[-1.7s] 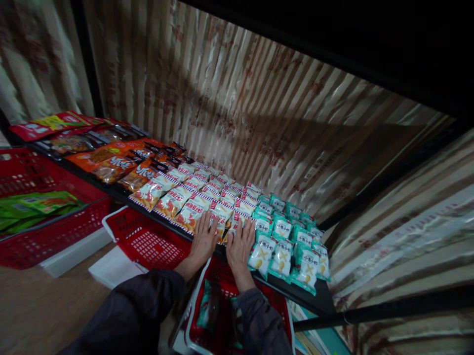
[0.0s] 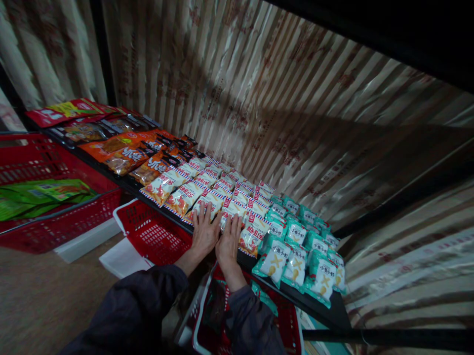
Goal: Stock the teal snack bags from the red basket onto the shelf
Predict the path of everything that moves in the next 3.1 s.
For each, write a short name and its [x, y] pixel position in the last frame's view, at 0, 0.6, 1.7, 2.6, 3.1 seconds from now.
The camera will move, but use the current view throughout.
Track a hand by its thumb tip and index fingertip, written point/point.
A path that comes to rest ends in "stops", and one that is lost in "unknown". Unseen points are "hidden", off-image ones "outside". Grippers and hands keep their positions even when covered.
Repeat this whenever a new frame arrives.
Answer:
left hand: [217, 224]/[222, 212] [216, 224]/[221, 212] [224, 229]/[227, 213] [225, 227]/[227, 211] [227, 225]/[228, 211]
right hand: [223, 229]/[229, 215] [224, 230]/[230, 215] [234, 215]/[242, 206] [236, 214]/[244, 205] [232, 217]/[242, 208]

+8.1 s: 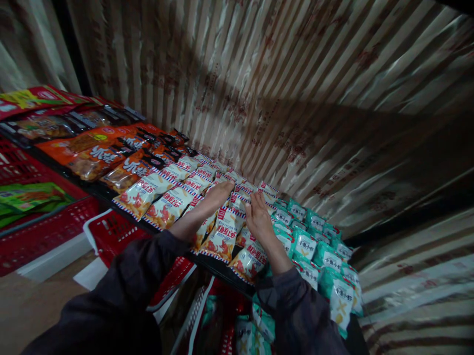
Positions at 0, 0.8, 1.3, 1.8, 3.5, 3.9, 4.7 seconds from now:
left hand: [232, 190]/[234, 189] [190, 219]/[193, 206] [192, 212]/[197, 199] [216, 185]/[217, 188] [211, 187]/[211, 189] [213, 203]/[217, 198] [224, 237]/[228, 221]
right hand: [247, 205]/[248, 195] [204, 242]/[210, 225] [211, 223]/[217, 212] [233, 192]/[231, 191] [226, 187]/[222, 196] [241, 191]/[232, 191] [249, 284]/[242, 263]

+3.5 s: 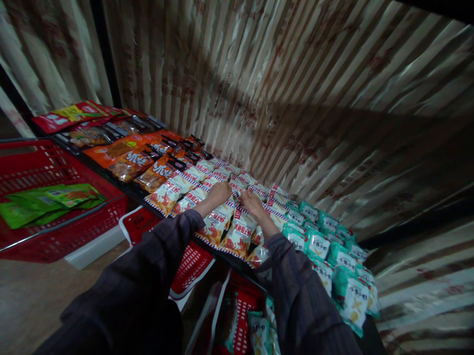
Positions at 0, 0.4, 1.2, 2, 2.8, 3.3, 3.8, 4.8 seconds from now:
left hand: [227, 187]/[227, 189] [231, 202]/[233, 197] [240, 232]/[243, 219] [261, 272]/[265, 249] [257, 268]/[260, 248] [271, 269]/[276, 249] [268, 255]/[271, 237] [267, 253]/[267, 235]
right hand: [241, 187]/[236, 195] [257, 190]/[247, 190] [267, 274]/[258, 256] [286, 287]/[293, 266] [284, 279]/[292, 260] [283, 278]/[293, 261] [283, 276]/[293, 259] [283, 272]/[290, 255]

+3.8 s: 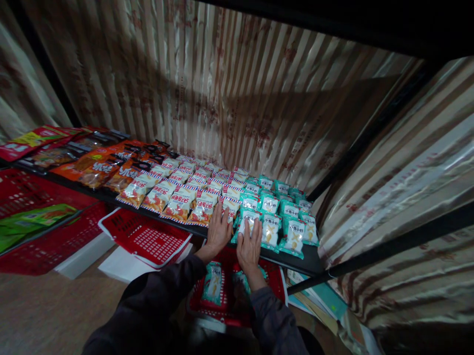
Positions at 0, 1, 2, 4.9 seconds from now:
left hand: [229, 223]/[229, 208] [229, 222]/[227, 208] [233, 227]/[234, 212] [234, 258]/[235, 257]
right hand: [241, 234]/[247, 220] [241, 232]/[246, 218] [239, 230]/[244, 216] [259, 281]/[259, 271]

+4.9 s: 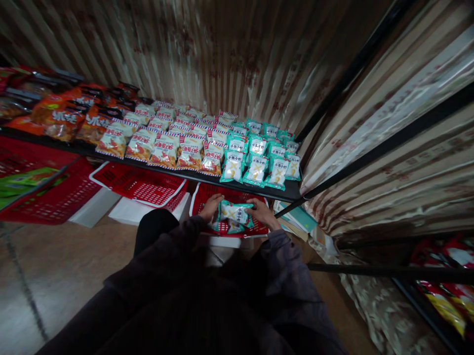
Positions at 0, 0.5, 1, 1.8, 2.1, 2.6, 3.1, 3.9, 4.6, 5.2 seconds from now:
teal snack bag: [235, 213] [231, 219] [236, 199] [232, 201] [232, 202] [233, 201] [239, 198] [242, 194] [243, 192] [245, 191]
left hand: [224, 196]/[225, 196] [239, 207]/[237, 207] [236, 184]/[230, 186] [224, 177]/[221, 184] [227, 177]/[222, 184] [231, 178]/[225, 183] [235, 178]/[231, 181] [242, 188]/[238, 190] [241, 201]/[237, 190] [238, 202]/[236, 179]
right hand: [245, 210]/[246, 203] [235, 202]/[236, 201] unknown

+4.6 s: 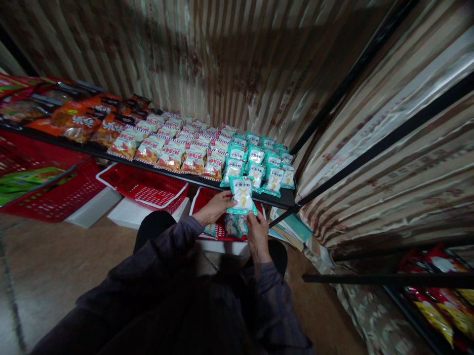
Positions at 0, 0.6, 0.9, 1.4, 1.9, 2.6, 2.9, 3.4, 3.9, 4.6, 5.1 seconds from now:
teal snack bag: [242, 195] [244, 195] [244, 193] [239, 194] [236, 194] [237, 200] [233, 199] [235, 209] [239, 207] [237, 202] [240, 200]
left hand: [241, 203]/[237, 194] [238, 205]/[236, 184] [238, 202]/[239, 186] [241, 184]/[240, 187] [230, 178]/[233, 182] [227, 182]/[232, 185] [228, 181]/[233, 184] [237, 189]/[241, 195] [239, 214]/[242, 205] [240, 209]/[240, 198] [245, 208]/[243, 197]
right hand: [249, 210]/[250, 209] [250, 209]/[250, 209] [248, 211]/[250, 205] [242, 220]/[236, 207] [244, 221]/[242, 212] [244, 214]/[247, 220] [246, 218]/[247, 218] [254, 196]/[251, 197] [255, 193]/[256, 196] [245, 202]/[246, 196] [251, 204]/[254, 195]

